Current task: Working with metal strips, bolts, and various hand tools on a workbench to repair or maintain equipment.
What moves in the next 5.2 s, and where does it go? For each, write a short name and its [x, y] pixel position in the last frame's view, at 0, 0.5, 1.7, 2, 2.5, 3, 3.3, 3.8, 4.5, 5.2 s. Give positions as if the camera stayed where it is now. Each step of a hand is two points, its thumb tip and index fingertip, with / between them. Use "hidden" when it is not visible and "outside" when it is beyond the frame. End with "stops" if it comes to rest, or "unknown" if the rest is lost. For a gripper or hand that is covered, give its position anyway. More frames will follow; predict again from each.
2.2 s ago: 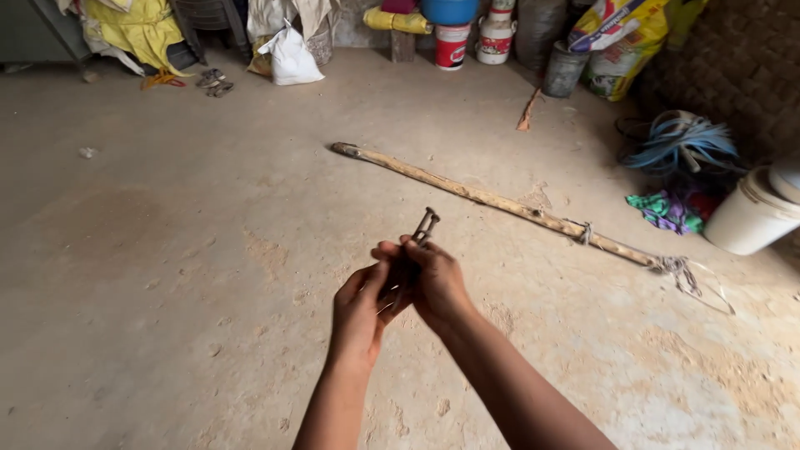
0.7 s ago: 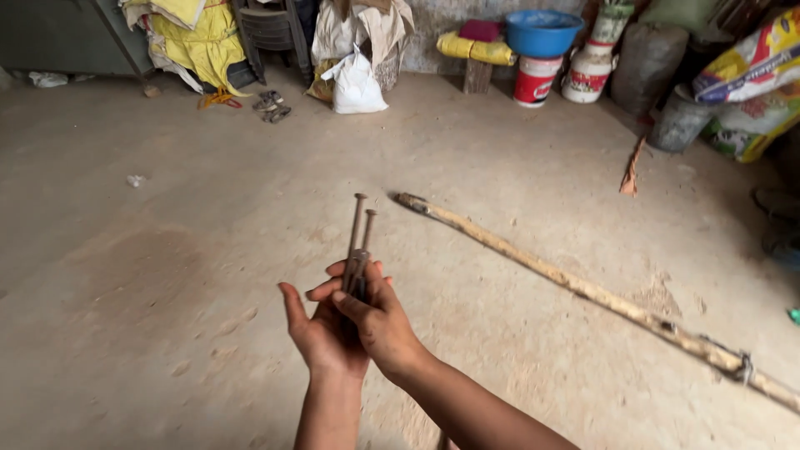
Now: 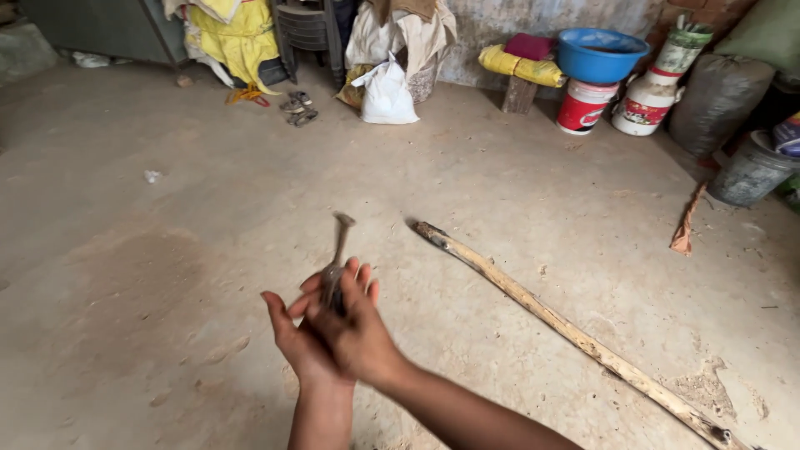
bunch of rusty metal bolts: [335, 275] [349, 141] [371, 39] [390, 24] [392, 11] outside outside outside outside outside
left hand: [263, 297]/[334, 270] [282, 168]/[342, 156] [344, 50]/[377, 47] [355, 43]/[387, 43] [367, 18]/[394, 19] outside outside outside outside outside
right hand: [313, 303]/[308, 290] [332, 156]/[330, 151] [362, 31]/[361, 41] [381, 8]/[381, 17] [381, 3]/[382, 14] outside/[394, 0] outside outside outside outside

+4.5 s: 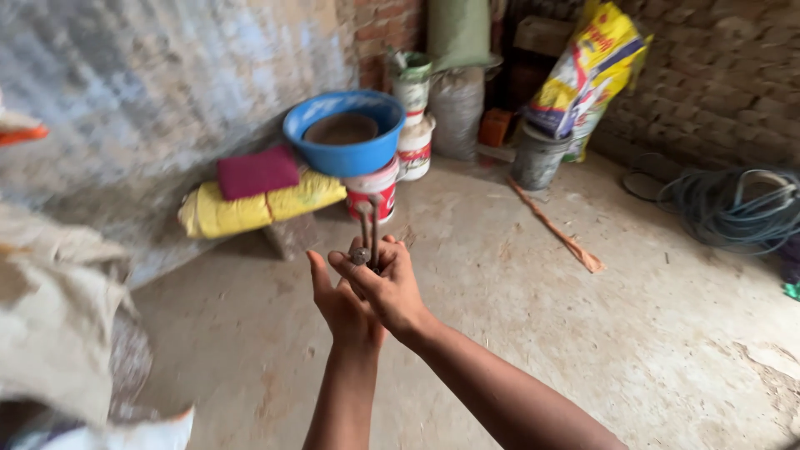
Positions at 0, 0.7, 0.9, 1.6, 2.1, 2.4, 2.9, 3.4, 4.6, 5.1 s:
bunch of rusty metal bolts: [368, 246] [402, 117] [398, 115] [439, 42] [429, 26] outside outside outside [433, 57] [436, 89]
left hand: [307, 255]/[377, 239] [355, 137]/[402, 132] [375, 110]/[414, 110] [407, 60]/[440, 55] [418, 29]/[441, 27] outside outside outside [440, 57]/[440, 60] [446, 87]/[448, 94]
right hand: [338, 258]/[361, 280] [387, 114]/[393, 130] [387, 123]/[390, 122] [425, 33]/[429, 49] [421, 25]/[425, 38] outside/[432, 4] outside outside [437, 63]/[437, 63] [442, 98]/[440, 100]

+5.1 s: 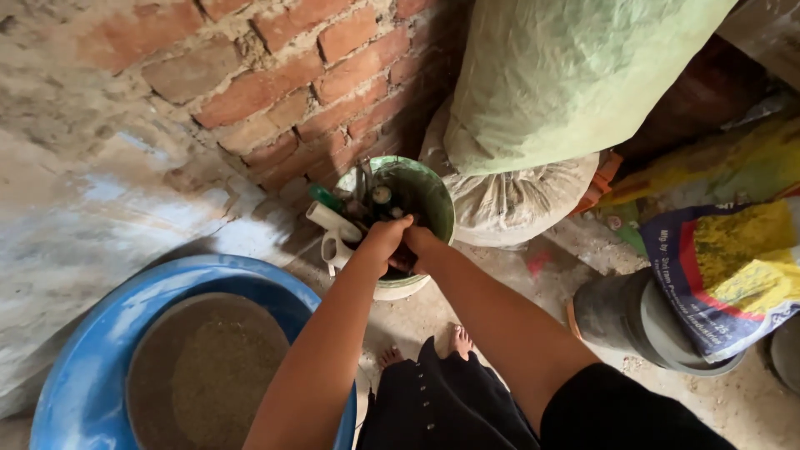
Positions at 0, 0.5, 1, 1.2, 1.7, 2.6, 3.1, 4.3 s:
bunch of rusty metal bolts: [379, 210] [362, 202] hidden hidden hidden hidden hidden hidden
left hand: [410, 215]/[412, 229] [395, 213]/[402, 223] [363, 152]/[373, 148] [350, 138]/[365, 139] [337, 102]/[344, 73] unknown
right hand: [395, 223]/[389, 234] [396, 222]/[391, 230] [398, 161]/[372, 160] [383, 140]/[358, 158] [363, 86]/[335, 74] unknown

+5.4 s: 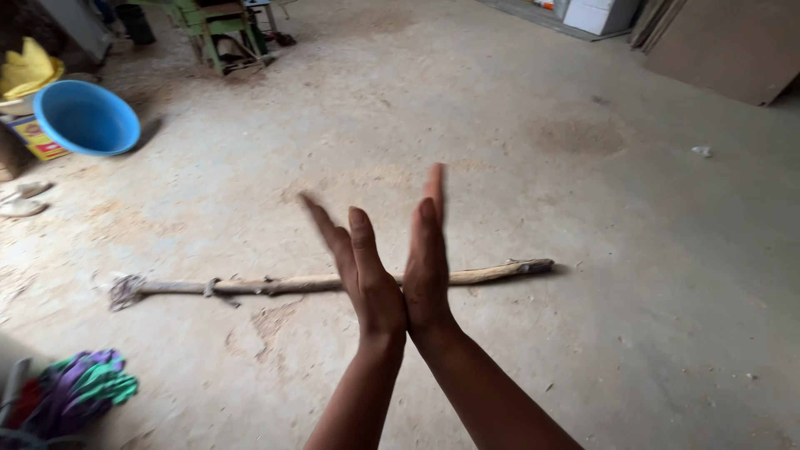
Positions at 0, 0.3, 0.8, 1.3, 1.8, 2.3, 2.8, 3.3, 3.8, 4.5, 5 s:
left hand: [352, 216]/[307, 193] [397, 166]/[395, 137] [367, 76]/[388, 101] [316, 33]/[323, 25] [346, 4]/outside outside outside outside outside outside outside
right hand: [428, 208]/[439, 167] [439, 160]/[410, 134] [429, 78]/[403, 110] [332, 29]/[328, 24] outside outside outside outside outside outside outside

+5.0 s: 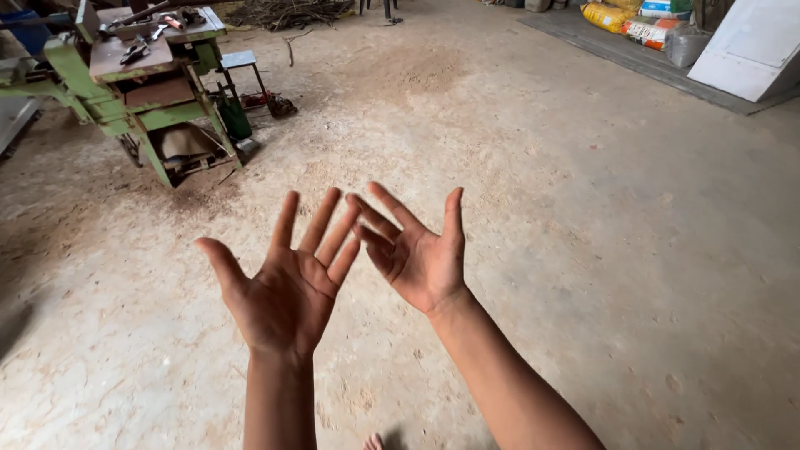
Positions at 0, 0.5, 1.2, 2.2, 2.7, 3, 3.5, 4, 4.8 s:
left hand: [195, 244]/[296, 193] [226, 172]/[296, 136] [232, 74]/[303, 77] [254, 20]/[267, 30] [212, 13]/[210, 13] [198, 8]/[203, 10] outside outside outside
right hand: [469, 187]/[369, 185] [414, 130]/[362, 145] [368, 53]/[333, 74] [277, 33]/[281, 50] [223, 9]/[222, 9] [217, 10]/[216, 11] outside outside outside

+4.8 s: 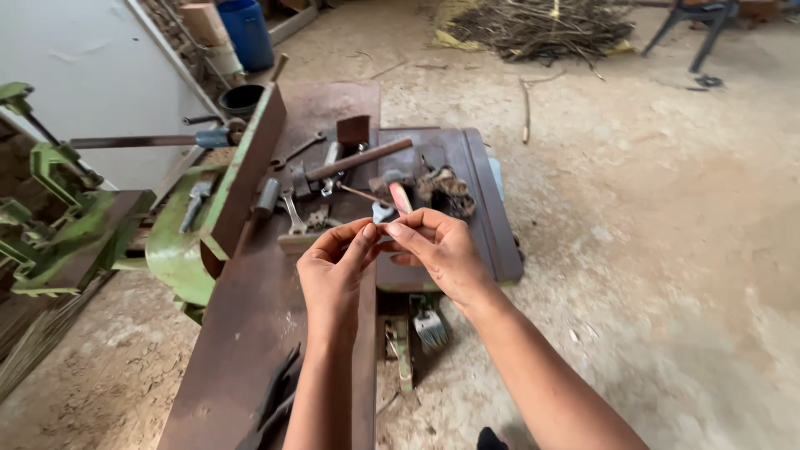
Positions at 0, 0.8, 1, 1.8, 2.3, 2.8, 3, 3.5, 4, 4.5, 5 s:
blue-handled screwdriver: [313, 347] [313, 347] [313, 347] [191, 288] [175, 276] [160, 221] [153, 231] [149, 268] [133, 312] [172, 355] [262, 245]
left hand: [367, 230]/[367, 224] [292, 144]/[290, 144] [254, 153]/[252, 154] [195, 283]/[180, 279] [184, 273]/[170, 280] [166, 224]/[143, 247] [157, 230]/[135, 253] [151, 263]/[129, 285] [136, 299]/[111, 331] [182, 345]/[155, 351] [283, 238]/[267, 234]
right hand: [399, 228]/[392, 229] [311, 128]/[305, 137] [269, 144]/[264, 151] [203, 270]/[184, 277] [184, 255]/[172, 255] [175, 202]/[165, 194] [176, 189]/[172, 191] [173, 212]/[166, 215] [158, 283]/[141, 270] [205, 323]/[173, 317] [304, 208]/[271, 195]

